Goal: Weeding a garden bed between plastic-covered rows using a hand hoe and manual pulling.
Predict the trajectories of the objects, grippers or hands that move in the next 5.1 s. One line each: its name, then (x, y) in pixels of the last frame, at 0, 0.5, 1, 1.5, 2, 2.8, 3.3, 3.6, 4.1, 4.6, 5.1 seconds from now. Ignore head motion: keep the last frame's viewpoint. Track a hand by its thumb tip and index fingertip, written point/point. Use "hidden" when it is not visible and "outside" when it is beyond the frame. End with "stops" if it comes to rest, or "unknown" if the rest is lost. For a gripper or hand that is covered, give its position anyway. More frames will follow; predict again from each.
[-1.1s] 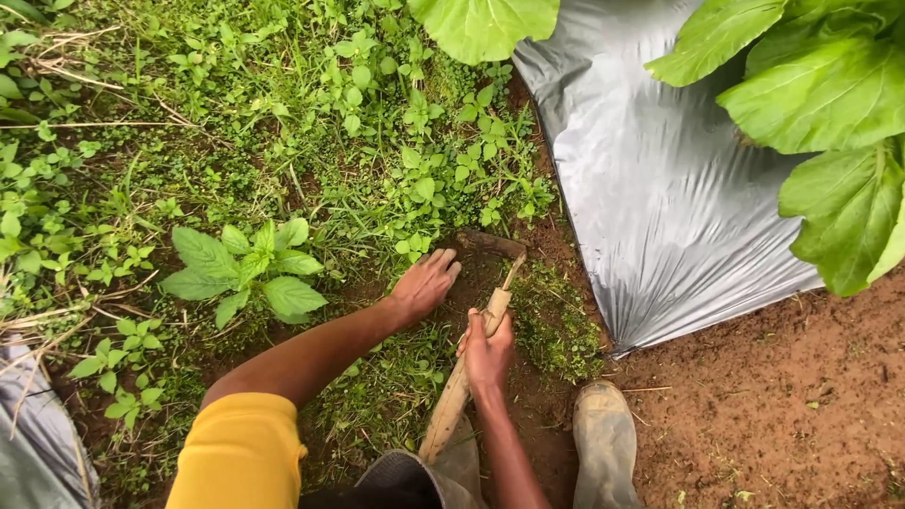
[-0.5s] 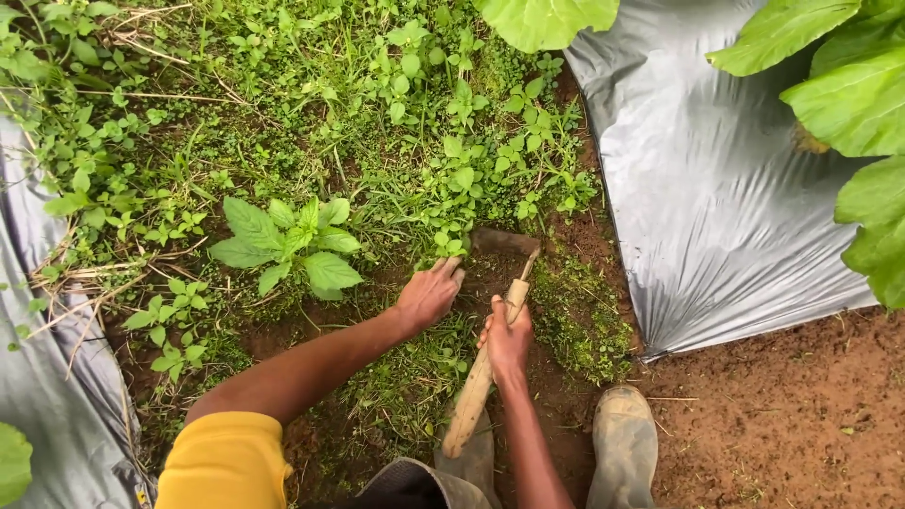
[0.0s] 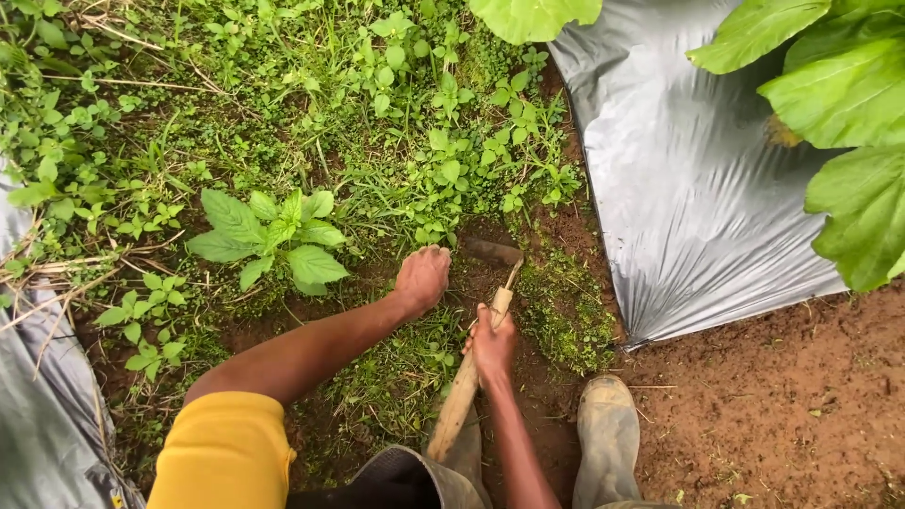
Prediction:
hand hoe with wooden handle: (484, 339) (487, 340) (477, 329) (480, 334) (469, 343) (458, 343) (464, 343) (451, 356) (465, 361) (468, 376) (473, 371)
left hand: (441, 270)/(439, 274) (442, 265)/(438, 275) (440, 265)/(435, 276) (431, 304)/(430, 308) (457, 276)/(452, 262) (435, 278)/(430, 288) (453, 272)/(454, 248) (452, 288)/(448, 267) (429, 319)/(428, 321) (371, 387)/(359, 412) (415, 423)/(366, 448)
right hand: (485, 311)/(480, 318) (489, 311)/(489, 318) (484, 297)/(479, 304) (483, 303)/(482, 312) (481, 316)/(476, 321) (465, 308)/(458, 317) (472, 313)/(467, 322) (459, 328)/(453, 334) (465, 327)/(461, 334) (454, 335)/(454, 343) (456, 335)/(460, 348)

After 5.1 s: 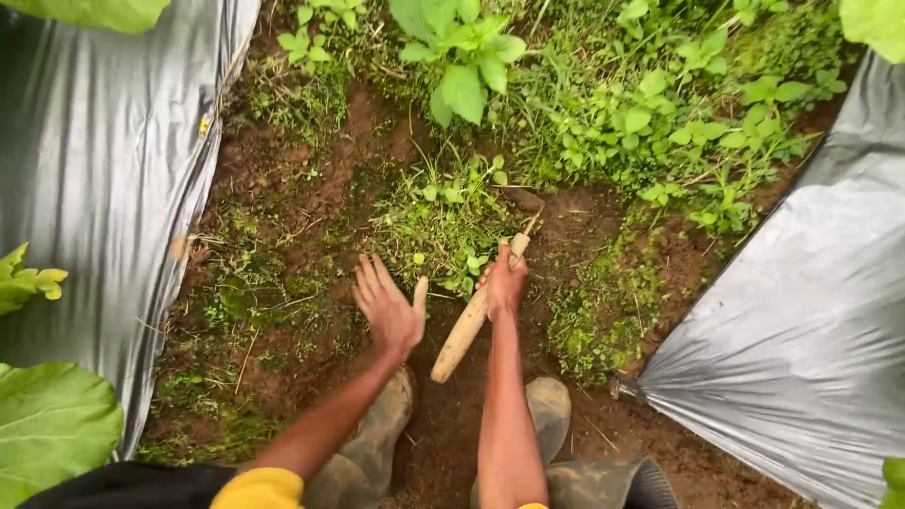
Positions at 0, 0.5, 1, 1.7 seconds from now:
hand hoe with wooden handle: (492, 286) (500, 305) (498, 301) (473, 305)
pile of pulled weeds: (444, 226) (448, 228) (445, 232) (461, 216)
left hand: (422, 274)/(375, 257) (442, 260)/(415, 241) (406, 289)/(408, 279) (441, 238)/(427, 232)
right hand: (506, 249)/(500, 261) (503, 258)/(499, 267) (506, 261)/(502, 272) (488, 276)/(478, 284)

